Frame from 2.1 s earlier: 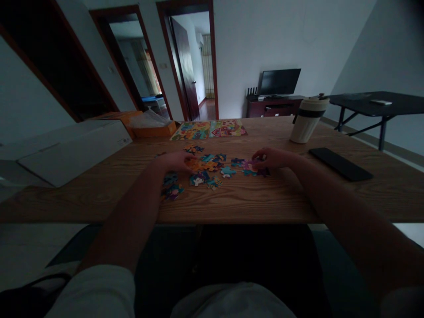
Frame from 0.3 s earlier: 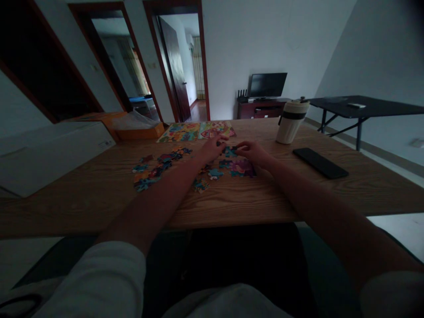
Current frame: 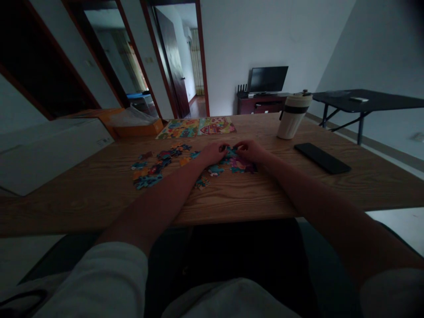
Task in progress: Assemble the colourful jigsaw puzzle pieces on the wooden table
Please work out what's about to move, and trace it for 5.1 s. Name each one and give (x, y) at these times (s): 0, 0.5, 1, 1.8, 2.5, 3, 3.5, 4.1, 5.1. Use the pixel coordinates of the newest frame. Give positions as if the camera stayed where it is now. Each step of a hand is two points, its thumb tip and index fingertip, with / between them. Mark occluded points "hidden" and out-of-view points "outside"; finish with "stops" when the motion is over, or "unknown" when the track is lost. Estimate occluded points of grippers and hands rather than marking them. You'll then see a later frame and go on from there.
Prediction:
teal patterned puzzle piece: (231, 152) (239, 152) (240, 151) (223, 157) hidden hidden hidden hidden hidden
left hand: (226, 151)/(229, 146) (230, 155)/(233, 152) (226, 154)/(232, 153) (223, 173)/(225, 160) (234, 177)/(228, 172) (225, 173)/(225, 170) (227, 171)/(226, 170) (227, 172)/(229, 171) (218, 165)/(222, 163)
right hand: (236, 153)/(233, 150) (246, 150)/(241, 148) (246, 150)/(242, 149) (225, 158)/(226, 155) (241, 158)/(239, 155) (241, 158)/(239, 156) (240, 158)/(238, 156) (240, 158)/(238, 155) (241, 160)/(240, 160)

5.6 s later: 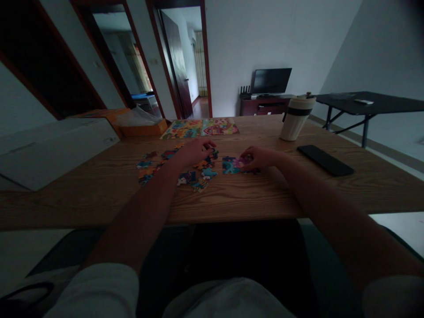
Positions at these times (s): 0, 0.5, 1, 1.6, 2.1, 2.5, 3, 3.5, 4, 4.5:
dark multicoloured puzzle piece: (211, 153) (203, 143) (190, 147) hidden hidden hidden hidden hidden hidden hidden
orange puzzle piece: hidden (190, 162) (190, 162) (190, 162) (190, 162) (190, 162) (189, 161) (191, 156) (190, 156) (187, 140)
left hand: (212, 151)/(215, 148) (200, 139)/(203, 137) (181, 157)/(184, 158) (199, 167)/(205, 161) (197, 156)/(204, 150) (196, 153)/(200, 146) (189, 169)/(192, 154) (187, 156)/(192, 156) (188, 153)/(192, 154) (186, 134)/(190, 134)

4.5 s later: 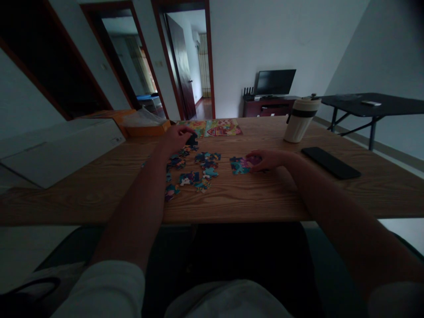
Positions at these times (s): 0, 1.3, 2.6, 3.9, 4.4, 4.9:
dark blue and red puzzle piece: hidden (137, 176) (146, 173) (148, 166) (160, 165) (178, 159)
left hand: (190, 135)/(195, 134) (148, 176)/(152, 175) (151, 177)/(152, 176) (146, 167)/(151, 162) (158, 168)/(161, 161) (169, 167)/(169, 162)

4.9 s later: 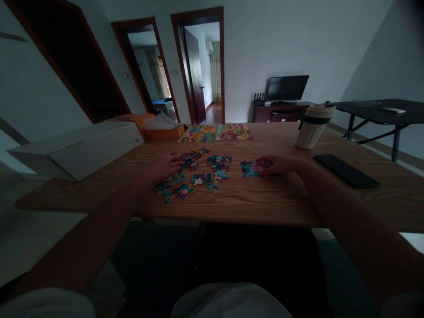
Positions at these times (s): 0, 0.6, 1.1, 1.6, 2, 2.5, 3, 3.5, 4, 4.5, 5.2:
dark blue and red puzzle piece: (191, 160) (210, 155) (238, 164) (239, 165) (240, 166) (237, 168) stops
left hand: (183, 167)/(183, 162) (215, 162)/(214, 153) (243, 169)/(242, 164) (240, 168)/(244, 167) (241, 170)/(244, 169) (229, 219)/(235, 202) (218, 261)/(212, 236) (216, 259)/(212, 237) stops
right hand: (260, 175)/(254, 166) (263, 178)/(257, 162) (268, 180)/(257, 162) (269, 179)/(258, 161) (265, 173)/(257, 161) (354, 215)/(315, 191) unknown

